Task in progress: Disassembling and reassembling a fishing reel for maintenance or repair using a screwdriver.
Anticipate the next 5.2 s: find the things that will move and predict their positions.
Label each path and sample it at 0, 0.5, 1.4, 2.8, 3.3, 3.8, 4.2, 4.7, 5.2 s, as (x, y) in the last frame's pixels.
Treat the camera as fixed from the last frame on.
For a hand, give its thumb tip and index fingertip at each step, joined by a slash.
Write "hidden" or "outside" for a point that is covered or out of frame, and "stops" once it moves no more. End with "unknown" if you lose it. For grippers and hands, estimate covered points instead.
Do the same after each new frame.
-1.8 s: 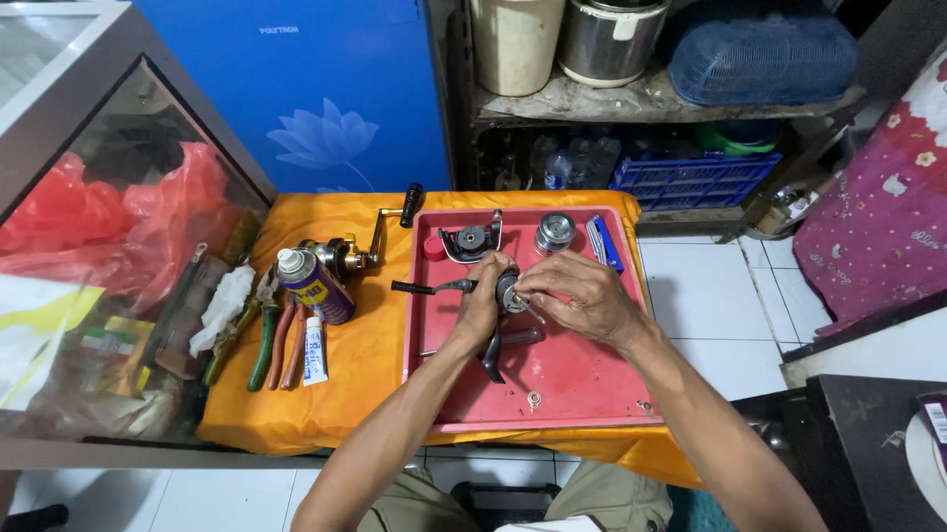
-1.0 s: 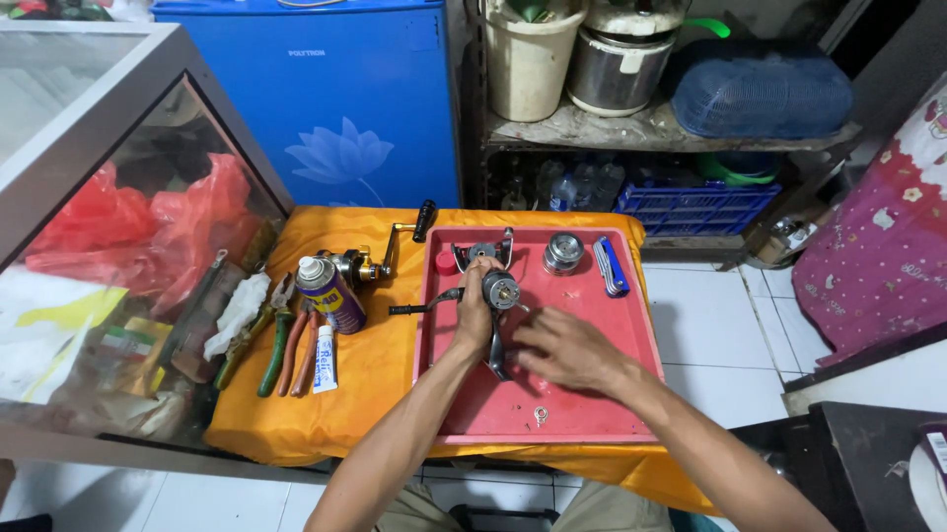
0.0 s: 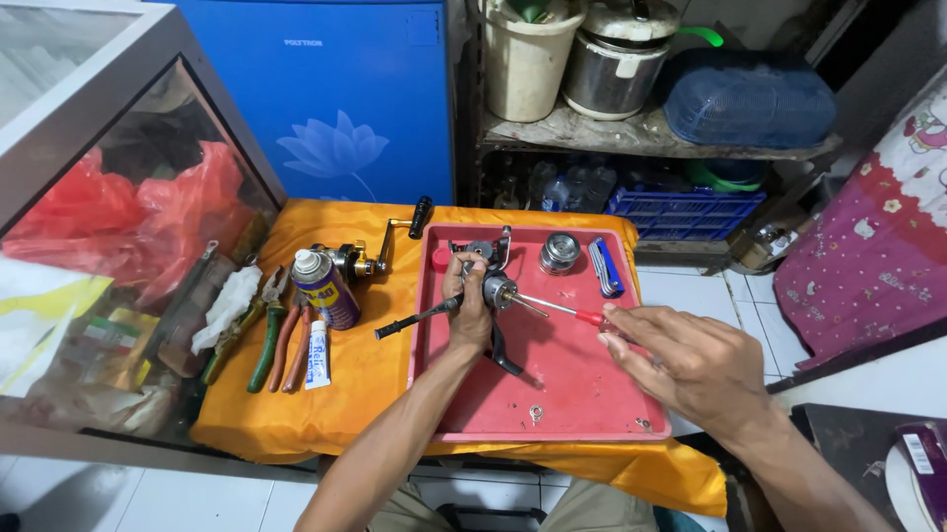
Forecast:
red-handled screwdriver: (586, 316) (581, 314) (584, 316) (588, 326) (587, 325) (587, 328) (589, 329) (594, 333) (591, 341)
left hand: (473, 264)/(479, 263) (477, 263)/(484, 263) (493, 268)/(493, 264) (494, 269)/(488, 263) (497, 270)/(490, 264) (496, 273)/(489, 266) (499, 274)/(490, 268) stops
right hand: (609, 340)/(609, 316) (606, 333)/(599, 310) (612, 341)/(603, 318) (602, 346)/(609, 332) (605, 344)/(609, 335) (601, 346)/(606, 341) (606, 348)/(611, 338) (608, 349)/(611, 341) (609, 353)/(600, 361)

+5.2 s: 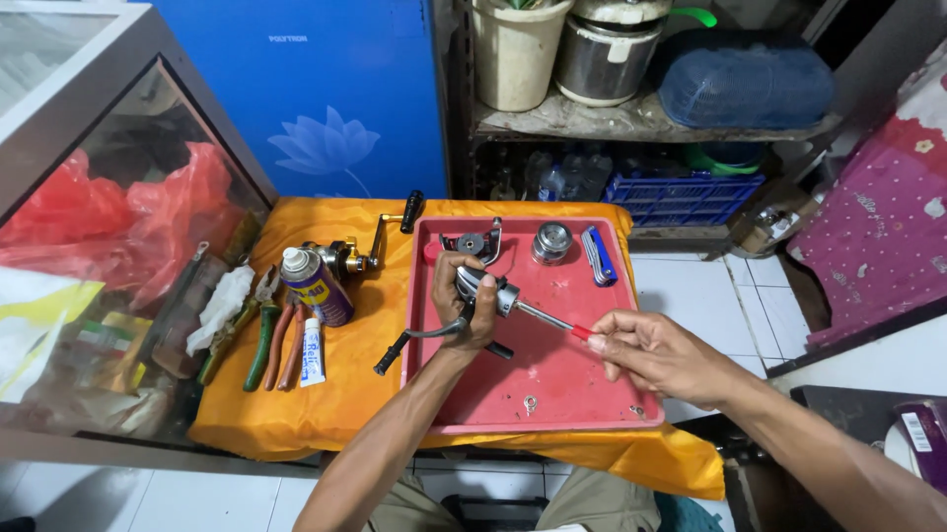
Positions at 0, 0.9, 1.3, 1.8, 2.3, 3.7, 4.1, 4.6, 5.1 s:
dark spinning reel body with crank handle: (493, 293) (488, 290) (490, 288) (492, 288) (490, 287) (493, 291) (493, 292) (470, 284) (469, 286)
red-handled screwdriver: (580, 332) (576, 319) (576, 325) (575, 318) (573, 318) (575, 322) (576, 335) (638, 318) (510, 382)
left hand: (489, 274)/(481, 268) (486, 271)/(476, 266) (486, 270)/(477, 266) (491, 270)/(478, 266) (486, 267)/(478, 263) (491, 271)/(484, 265) (497, 271)/(490, 269) (460, 249)/(485, 259) (461, 253)/(479, 262)
right hand: (598, 344)/(589, 352) (604, 342)/(581, 315) (592, 324)/(573, 327) (599, 342)/(580, 318) (600, 343)/(582, 322) (604, 349)/(581, 323) (590, 341)/(573, 328) (598, 353)/(617, 332) (520, 390)/(516, 383)

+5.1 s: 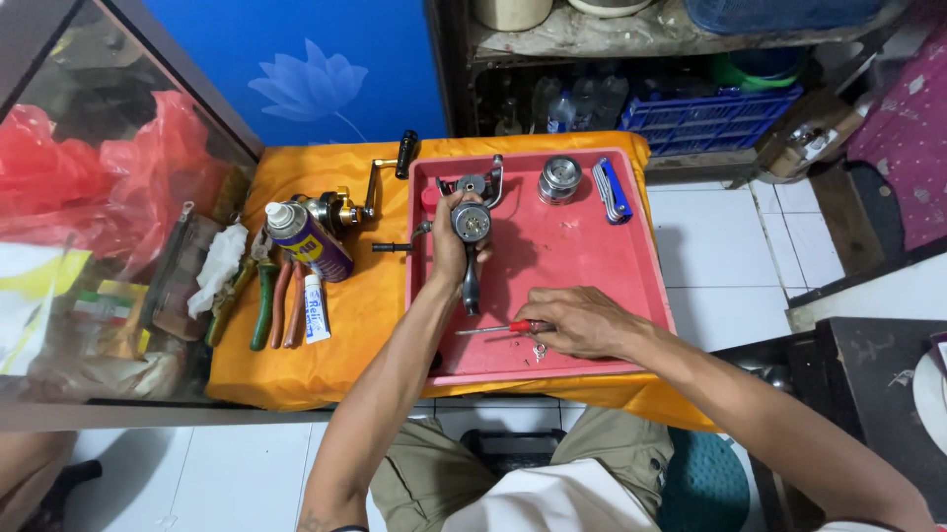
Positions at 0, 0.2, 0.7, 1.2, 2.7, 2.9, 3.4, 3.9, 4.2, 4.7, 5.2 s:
red-handled screwdriver: (518, 327) (522, 318) (537, 316) (525, 359) (502, 363) (501, 364) (517, 263) (514, 226) (515, 221) (531, 225) (523, 230)
left hand: (459, 193)/(480, 203) (456, 190)/(477, 199) (461, 192)/(482, 202) (461, 193)/(482, 203) (461, 190)/(481, 200) (458, 191)/(478, 201) (446, 185)/(467, 197) (440, 187)/(450, 189) (433, 190)/(437, 189) (448, 197)/(438, 190) (444, 191)/(443, 188)
right hand: (529, 335)/(524, 327) (537, 331)/(530, 320) (544, 337)/(544, 325) (535, 364)/(520, 361) (516, 367)/(486, 368) (511, 366)/(489, 369) (516, 263)/(502, 250) (478, 234)/(482, 225) stops

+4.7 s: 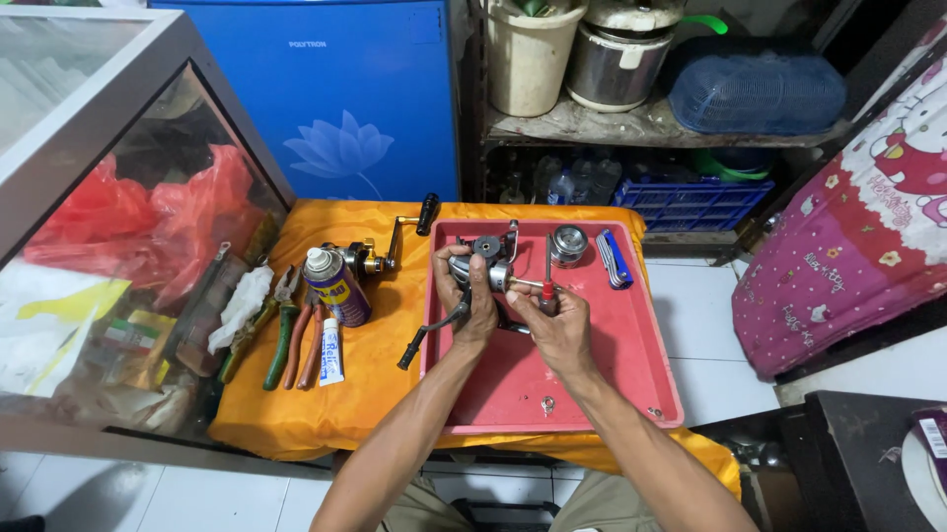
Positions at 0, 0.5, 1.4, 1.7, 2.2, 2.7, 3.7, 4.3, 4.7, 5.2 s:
red-handled screwdriver: (547, 287) (541, 290) (537, 297) (540, 296) (542, 306) (571, 302) (561, 301) stops
right hand: (507, 295)/(513, 285) (502, 293)/(509, 282) (508, 295)/(513, 288) (503, 297)/(510, 288) (518, 323)/(534, 294) (588, 319)/(573, 304) (579, 317)/(568, 303) (584, 327)/(583, 300) (576, 333)/(584, 302) (584, 322)/(590, 307)

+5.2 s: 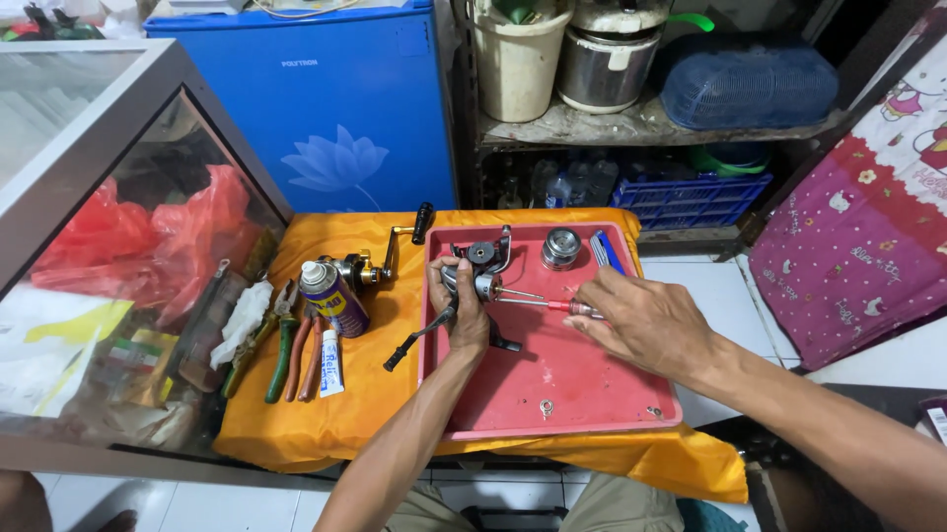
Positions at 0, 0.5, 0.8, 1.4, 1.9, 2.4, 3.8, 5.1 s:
red-handled screwdriver: (558, 304) (561, 307) (558, 306) (562, 311) (558, 316) (562, 315) (568, 323) (559, 291)
right hand: (579, 320)/(585, 305) (576, 313)/(589, 308) (576, 324)/(584, 306) (571, 319)/(588, 313) (573, 339)/(578, 317) (582, 342)/(570, 316) (589, 342)/(568, 321) (577, 309)/(564, 292)

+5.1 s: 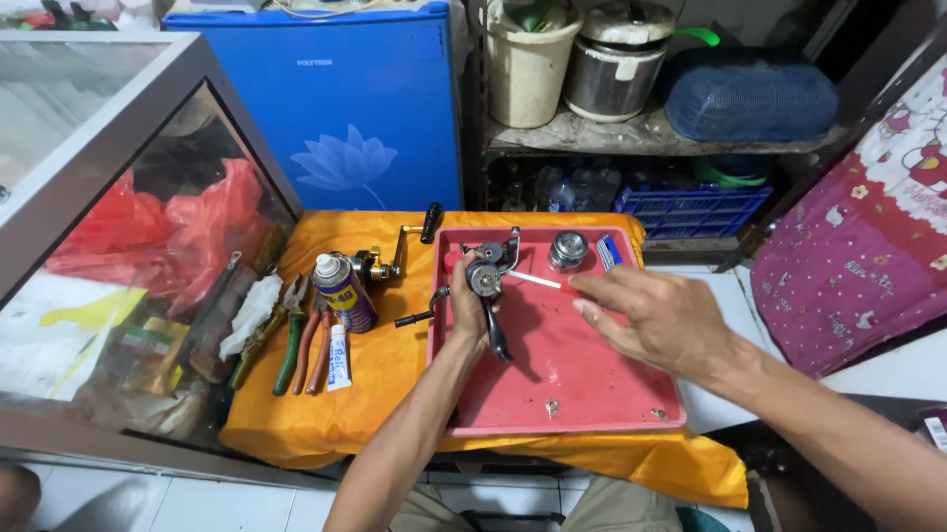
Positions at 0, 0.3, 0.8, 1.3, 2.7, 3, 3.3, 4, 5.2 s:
red-handled screwdriver: (567, 288) (559, 295) (562, 296) (577, 309) (576, 307) (572, 307) (572, 314) (576, 311) (565, 314)
left hand: (472, 249)/(483, 260) (473, 251)/(484, 257) (473, 255)/(478, 259) (487, 263)/(484, 263) (486, 265)/(480, 264) (484, 264)/(483, 264) (483, 267)/(478, 266) (491, 268)/(484, 268) (495, 268)/(487, 266)
right hand: (584, 306)/(571, 289) (572, 313)/(562, 297) (582, 313)/(565, 306) (586, 324)/(572, 305) (588, 319)/(570, 303) (604, 320)/(567, 307) (581, 329)/(557, 312) (611, 327)/(563, 310) (574, 329)/(556, 316)

